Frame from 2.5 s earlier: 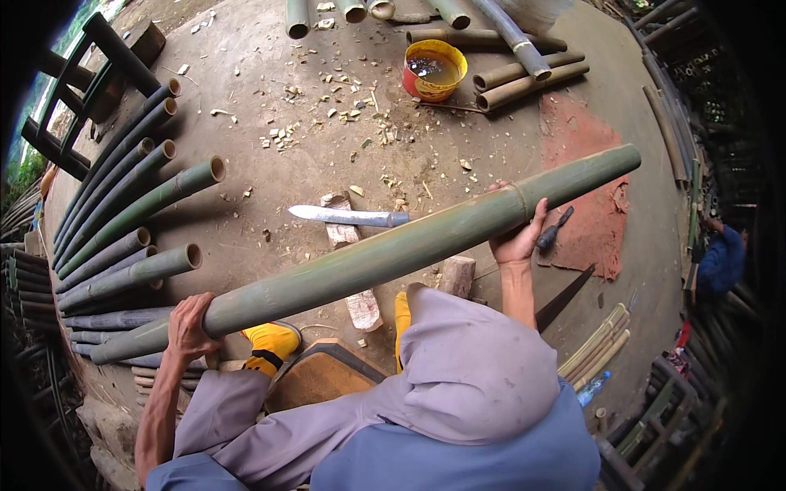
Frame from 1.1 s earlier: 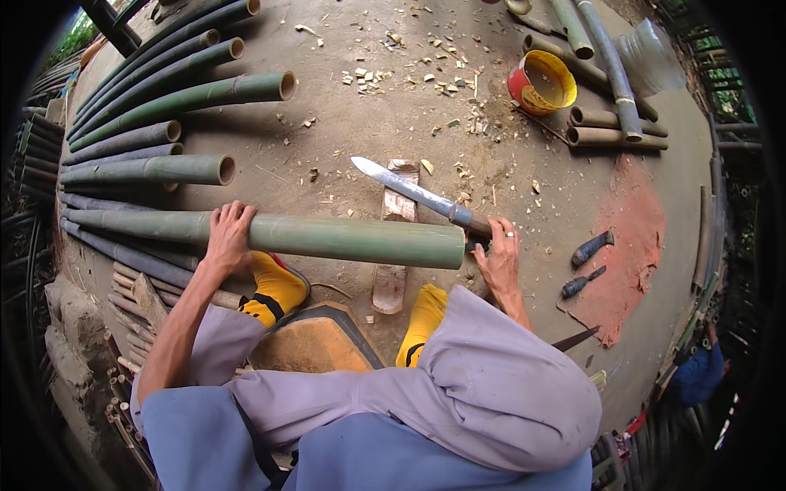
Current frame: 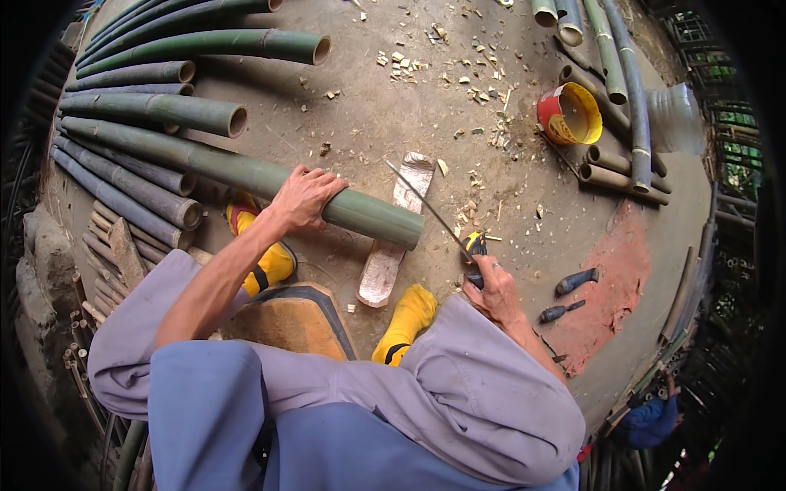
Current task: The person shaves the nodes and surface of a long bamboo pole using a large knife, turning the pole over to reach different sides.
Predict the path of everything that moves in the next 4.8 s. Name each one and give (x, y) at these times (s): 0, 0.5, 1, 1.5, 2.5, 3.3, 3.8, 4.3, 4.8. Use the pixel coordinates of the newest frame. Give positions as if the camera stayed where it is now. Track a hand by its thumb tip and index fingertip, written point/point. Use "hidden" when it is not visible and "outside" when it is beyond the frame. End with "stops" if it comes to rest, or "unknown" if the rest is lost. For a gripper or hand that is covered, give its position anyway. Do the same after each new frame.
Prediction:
long green bamboo pole: (227, 168) (232, 169) (236, 172) (233, 169) (235, 170) (212, 162) (209, 162) (228, 167) (236, 171)
large knife: (440, 221) (434, 216) (410, 202) (408, 209) (409, 205) (429, 195) (436, 223) (415, 204) (411, 189)
left hand: (317, 219)/(342, 183) (299, 209)/(317, 181) (298, 216)/(317, 183) (298, 212)/(318, 179) (305, 202)/(318, 177) (321, 212)/(332, 182) (319, 214)/(332, 183) (310, 217)/(329, 181) (309, 212)/(329, 177)
right hand: (467, 277)/(475, 256) (458, 266)/(464, 247) (447, 261)/(458, 247) (442, 261)/(449, 243) (441, 256)/(448, 238) (449, 254)/(457, 237) (451, 252)/(460, 236) (449, 253)/(456, 236) (442, 258)/(452, 237)

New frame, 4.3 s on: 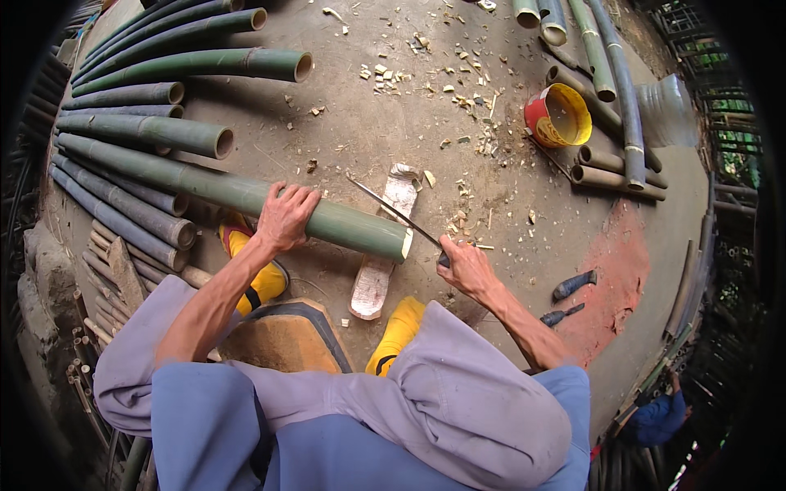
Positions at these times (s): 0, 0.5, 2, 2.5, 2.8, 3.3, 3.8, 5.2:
large knife: (403, 217) (396, 203) (397, 217) (403, 215) (406, 215) (403, 194) (402, 218) (408, 222)
left hand: (300, 234)/(317, 197) (300, 229)/(316, 194) (304, 217)/(318, 191) (311, 238)/(328, 200) (313, 230)/(329, 198) (316, 221)/(330, 199) (316, 222)/(330, 197) (312, 230)/(328, 196)

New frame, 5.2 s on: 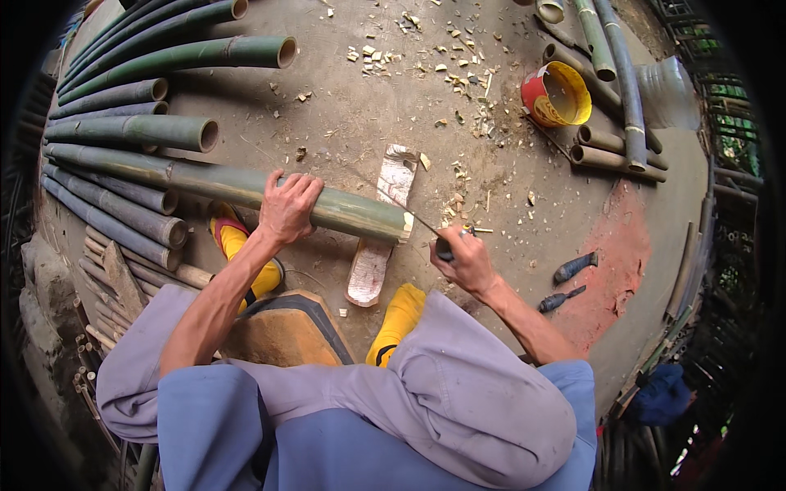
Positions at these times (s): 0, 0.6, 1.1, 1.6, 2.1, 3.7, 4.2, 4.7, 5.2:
large knife: (403, 207) (400, 176) (398, 200) (398, 196) (410, 202) (397, 204) (422, 194) (403, 205) (398, 186)

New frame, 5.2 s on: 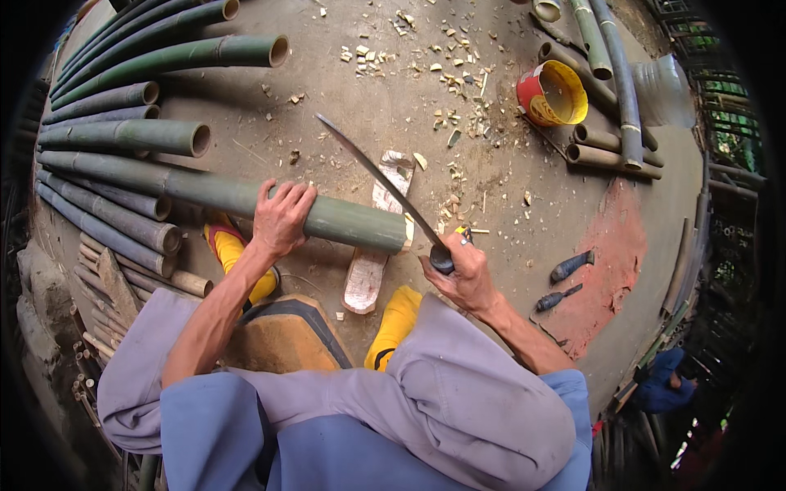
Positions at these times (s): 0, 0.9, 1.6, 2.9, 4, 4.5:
long green bamboo pole: (211, 190) (209, 189) (197, 189) (364, 215) (380, 174) (358, 183)
large knife: (393, 189) (405, 207) (463, 209) (497, 323) (488, 301) (407, 220)
left hand: (298, 227)/(313, 189) (304, 213)/(313, 191) (163, 236)/(179, 196) (316, 229)/(349, 186) (327, 193)/(348, 146) (275, 195)/(291, 157)
right hand: (427, 255)/(438, 238) (439, 256)/(449, 236) (417, 277)/(434, 267) (431, 329)/(455, 331) (427, 320)/(455, 319) (382, 283)/(413, 253)

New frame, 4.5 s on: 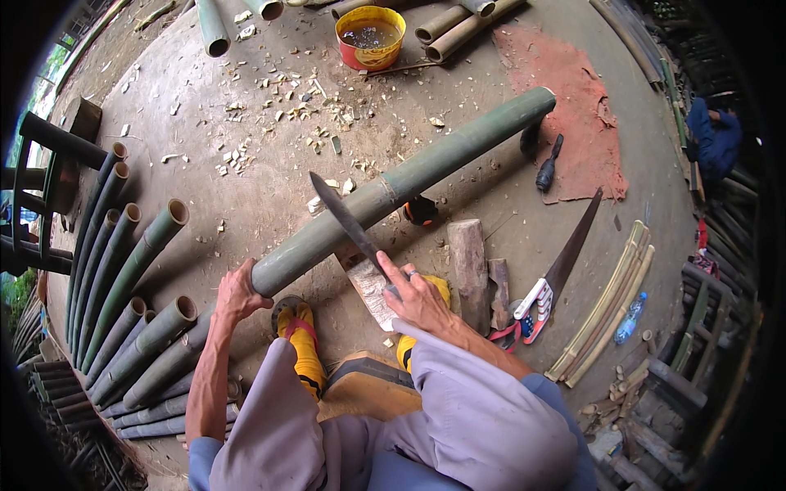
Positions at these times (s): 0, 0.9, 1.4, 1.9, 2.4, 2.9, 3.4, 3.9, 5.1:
large knife: (356, 233) (420, 205) (462, 188) (441, 186) (403, 210) (366, 225) (391, 202) (390, 188) (364, 194)
left hand: (266, 300)/(254, 267) (265, 303)/(253, 277) (266, 303)/(254, 274) (264, 307)/(253, 281) (262, 308)/(251, 282) (262, 308)/(250, 281) (259, 306)/(246, 277) (274, 318)/(256, 289) (269, 310)/(251, 274)
right hand: (387, 294)/(382, 252) (433, 226)/(434, 236) (449, 209)/(445, 218) (436, 216)/(439, 221) (415, 234)/(418, 241) (392, 283)/(387, 236) (409, 267)/(403, 229) (398, 250)/(399, 214) (394, 231)/(394, 193)

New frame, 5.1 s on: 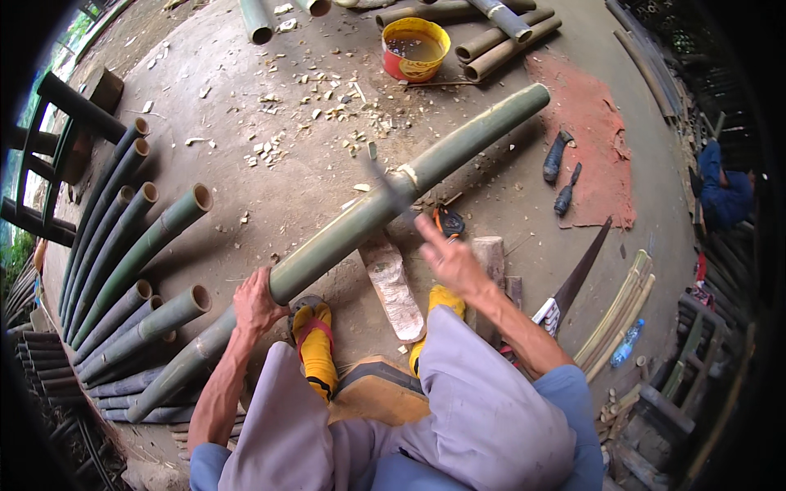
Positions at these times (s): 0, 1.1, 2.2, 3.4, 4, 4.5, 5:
large knife: (399, 203) (421, 182) (459, 174) (435, 176) (417, 191) (470, 173) (390, 219)
left hand: (286, 307)/(271, 270) (274, 306)/(264, 270) (265, 306)/(257, 274) (262, 311)/(253, 282) (260, 311)/(251, 281) (257, 309)/(245, 275) (258, 314)/(249, 283)
right hand: (424, 241)/(428, 205) (429, 228)/(435, 194) (434, 225)/(444, 195) (433, 235)/(439, 205) (431, 233)/(437, 200) (445, 223)/(453, 192) (430, 240)/(431, 208)

